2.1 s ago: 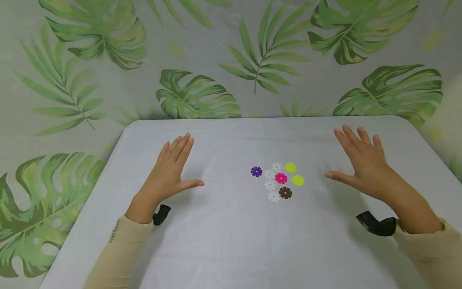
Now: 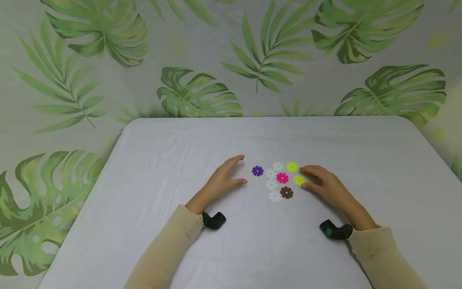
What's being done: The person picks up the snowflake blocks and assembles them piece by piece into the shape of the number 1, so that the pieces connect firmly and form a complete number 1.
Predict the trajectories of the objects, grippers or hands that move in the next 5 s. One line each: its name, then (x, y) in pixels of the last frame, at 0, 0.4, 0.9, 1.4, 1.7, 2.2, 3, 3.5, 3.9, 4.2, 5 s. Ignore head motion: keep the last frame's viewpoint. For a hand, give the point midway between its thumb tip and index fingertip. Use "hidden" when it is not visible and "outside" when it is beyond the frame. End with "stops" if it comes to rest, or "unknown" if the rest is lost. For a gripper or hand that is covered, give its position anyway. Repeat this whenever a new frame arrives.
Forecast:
purple snowflake block: (258, 171) (258, 171) (257, 170) (257, 168) (259, 164) (260, 154) (263, 151) (264, 153) (264, 152) (264, 152) (257, 157)
yellow snowflake block: (300, 181) (300, 181) (300, 180) (302, 177) (304, 169) (297, 151) (279, 148) (275, 151) (275, 149) (276, 151) (270, 154)
left hand: (249, 168) (254, 168) (261, 169) (261, 168) (264, 165) (264, 156) (268, 153) (270, 156) (268, 154) (269, 152) (275, 156)
right hand: (302, 177) (302, 179) (302, 179) (304, 177) (306, 169) (300, 151) (284, 150) (280, 152) (280, 151) (282, 148) (277, 151)

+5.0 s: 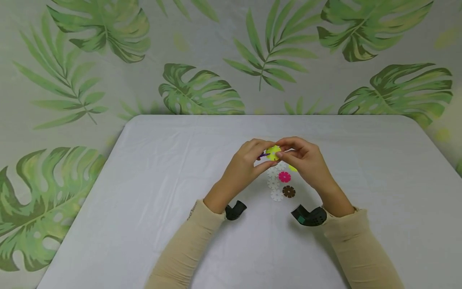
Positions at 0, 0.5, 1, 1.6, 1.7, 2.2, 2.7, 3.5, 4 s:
brown snowflake block: (289, 191) (289, 191) (289, 191) (289, 191) (287, 191) (289, 192) (294, 172) (283, 150) (279, 149)
right hand: (280, 149) (290, 150) (296, 172) (291, 189) (290, 189) (293, 189) (299, 172) (291, 151) (286, 152)

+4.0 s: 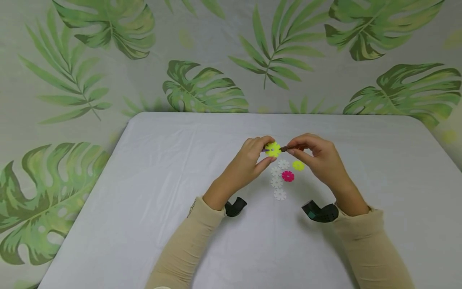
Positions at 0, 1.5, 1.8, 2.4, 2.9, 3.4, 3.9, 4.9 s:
purple snowflake block: (263, 151) (262, 151) (261, 154) (259, 161) (256, 159) (253, 157) stops
yellow snowflake block: (273, 150) (270, 151) (271, 150) (267, 157) (264, 154) (261, 151) stops
brown snowflake block: (285, 149) (281, 149) (281, 150) (279, 154) (275, 152) (271, 150) stops
right hand: (291, 152) (286, 151) (288, 151) (285, 152) (289, 148) (296, 157) (292, 170) (295, 170)

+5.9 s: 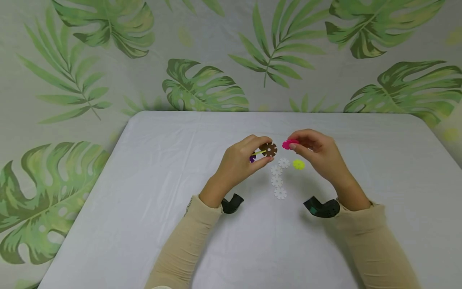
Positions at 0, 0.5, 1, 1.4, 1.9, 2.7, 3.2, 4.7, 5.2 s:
yellow snowflake block: (261, 152) (260, 152) (260, 155) (258, 153) (259, 153) (255, 159) (252, 156) stops
brown snowflake block: (269, 149) (269, 150) (270, 152) (268, 152) (267, 151) (261, 154) (258, 151) stops
pink snowflake block: (290, 144) (283, 147) (282, 149) (279, 148) (279, 149) (274, 152) (270, 149) stops
white snowflake block: (280, 193) (280, 193) (280, 193) (280, 193) (280, 193) (280, 193) (280, 193) (284, 195) (287, 179)
right hand: (292, 145) (285, 149) (285, 152) (282, 151) (286, 149) (281, 149) (289, 155) (282, 196) (288, 179)

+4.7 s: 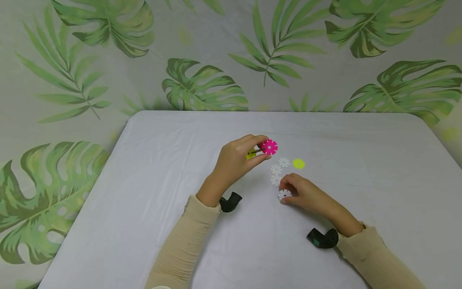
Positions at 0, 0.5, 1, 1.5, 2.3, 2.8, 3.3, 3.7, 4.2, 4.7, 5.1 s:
pink snowflake block: (269, 147) (269, 147) (269, 147) (270, 149) (270, 150) (269, 151) (270, 151) (266, 153) (262, 156) (259, 154) (257, 153)
white snowflake block: (284, 194) (287, 178) (290, 159) (289, 145) (284, 146) (281, 147) (281, 148) (276, 150) (273, 152) (270, 150) (269, 149)
right hand: (282, 195) (288, 178) (292, 159) (292, 148) (287, 149) (283, 150) (284, 149) (281, 149) (278, 150) (289, 145) (300, 150)

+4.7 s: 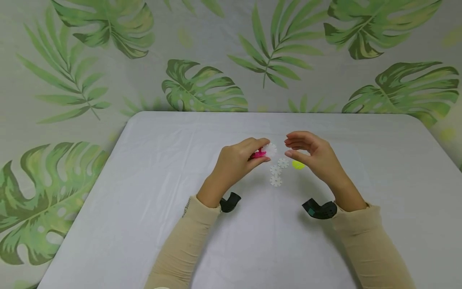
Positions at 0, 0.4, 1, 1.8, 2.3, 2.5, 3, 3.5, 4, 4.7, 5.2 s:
white snowflake block: (269, 150) (268, 149) (268, 148) (267, 148) (267, 148) (267, 148) (267, 148) (269, 150) (268, 151) (265, 153) (261, 156)
yellow snowflake block: (298, 165) (298, 165) (298, 165) (299, 155) (299, 141) (295, 139) (285, 143) (280, 146) (277, 147) (275, 149) (271, 152)
right hand: (289, 145) (299, 150) (299, 160) (301, 153) (303, 141) (299, 138) (288, 144) (284, 148) (282, 149) (281, 150) (276, 150)

